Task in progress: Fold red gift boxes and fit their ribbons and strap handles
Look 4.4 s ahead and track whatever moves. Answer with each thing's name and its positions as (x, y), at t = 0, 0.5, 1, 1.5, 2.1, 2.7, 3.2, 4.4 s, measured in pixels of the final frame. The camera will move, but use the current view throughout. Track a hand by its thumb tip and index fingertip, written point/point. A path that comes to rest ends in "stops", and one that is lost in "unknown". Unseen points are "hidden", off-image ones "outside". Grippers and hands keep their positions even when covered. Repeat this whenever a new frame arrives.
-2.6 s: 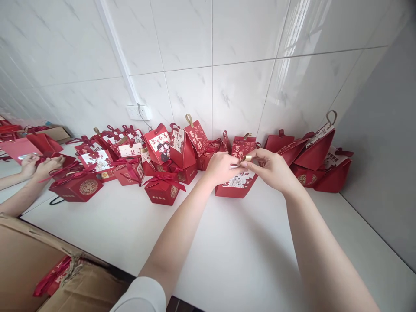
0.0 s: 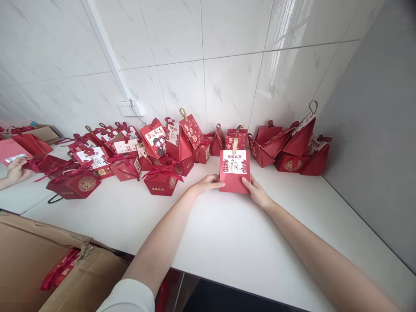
red gift box with gold strap: (235, 172) (234, 172) (239, 170) (241, 171) (238, 170) (232, 168) (221, 166) (224, 176)
left hand: (225, 185)/(226, 182) (225, 182)/(229, 181) (189, 168)/(184, 187) (226, 182)/(218, 171) (228, 179)/(229, 181) (218, 165)/(224, 169) (216, 162)/(223, 162) (219, 188)/(220, 175)
right hand: (243, 177)/(239, 168) (242, 178)/(241, 169) (241, 181)/(247, 171) (245, 178)/(247, 169) (248, 175)/(247, 168) (239, 181)/(240, 173) (237, 187)/(230, 184) (250, 176)/(248, 180)

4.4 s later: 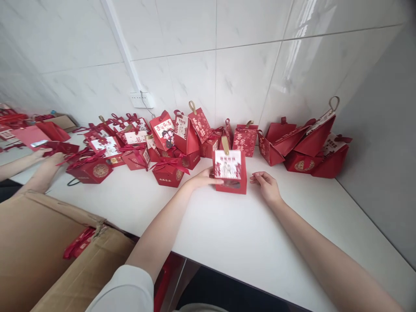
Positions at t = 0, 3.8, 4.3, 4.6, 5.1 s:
red gift box with gold strap: (229, 171) hidden (68, 249) hidden hidden
right hand: (256, 173)/(253, 176) (263, 199)/(263, 198) (256, 196)/(255, 196) (243, 177)/(244, 179) (327, 105)/(318, 111)

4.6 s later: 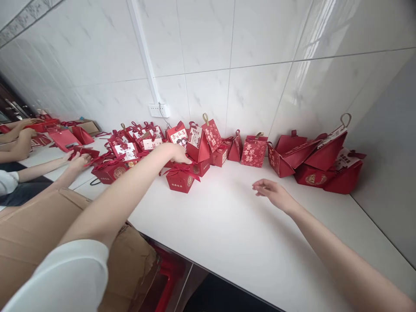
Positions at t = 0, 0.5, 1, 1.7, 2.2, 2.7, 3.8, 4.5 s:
red gift box with red strap: (198, 143) (193, 140) (256, 168) (261, 181) (260, 187) (262, 186) (260, 186) (258, 185)
left hand: (194, 163)/(182, 160) (196, 134)/(189, 135) (244, 154)/(243, 157) (258, 167)/(260, 166) (257, 168)/(261, 175) (260, 171)/(260, 170) unknown
right hand: (254, 185)/(254, 187) (336, 124)/(328, 129) (286, 158)/(281, 142) (271, 161)/(269, 161) (277, 169)/(269, 173) (276, 173)/(270, 174) (272, 163)/(266, 165) (265, 166)/(265, 170)

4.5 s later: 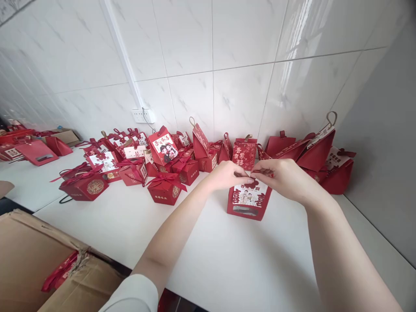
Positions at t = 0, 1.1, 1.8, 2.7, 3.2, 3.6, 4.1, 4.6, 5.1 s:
red gift box with red strap: (249, 196) (247, 175) (237, 197) (239, 198) (240, 195) (241, 195) (244, 180) (242, 173) (246, 172)
left hand: (254, 181)/(251, 181) (246, 164)/(246, 159) (242, 186)/(243, 176) (243, 182)/(238, 180) (235, 178)/(237, 177) (226, 178)/(232, 174) (236, 179)/(238, 169) (236, 176)/(232, 170) (238, 186)/(240, 180)
right hand: (254, 173)/(255, 178) (256, 166)/(257, 168) (253, 178)/(261, 179) (245, 180)/(246, 184) (257, 176)/(252, 181) (256, 178)/(253, 181) (255, 166)/(254, 165) (251, 176)/(249, 168) (254, 179)/(251, 176)

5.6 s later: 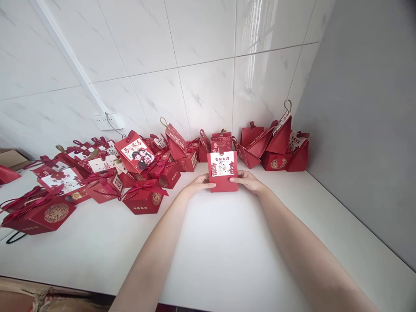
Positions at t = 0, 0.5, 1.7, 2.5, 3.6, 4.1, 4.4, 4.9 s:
left hand: (217, 185)/(219, 177) (214, 178)/(208, 166) (211, 177)/(211, 179) (211, 182)/(209, 179) (209, 176)/(206, 177) (211, 177)/(207, 178) unknown
right hand: (231, 179)/(226, 175) (226, 178)/(232, 179) (225, 180)/(228, 184) (231, 176)/(231, 175) (250, 151)/(277, 170) unknown

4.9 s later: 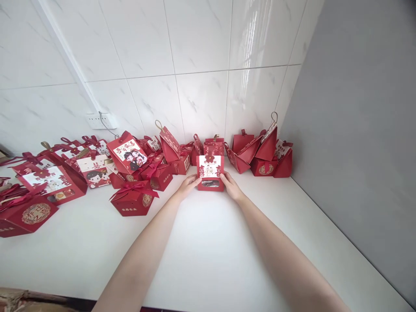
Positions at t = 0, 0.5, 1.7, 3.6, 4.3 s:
red gift box with red strap: (210, 172) (211, 170) (211, 178) (212, 185) (214, 177)
left hand: (202, 179)/(204, 182) (201, 177)/(207, 178) (213, 189)/(206, 171) (203, 179)/(206, 183) (205, 185)/(205, 178)
right hand: (222, 175)/(218, 170) (223, 176)/(224, 182) (213, 186)/(220, 190) (223, 178)/(227, 185) (222, 180)/(222, 178)

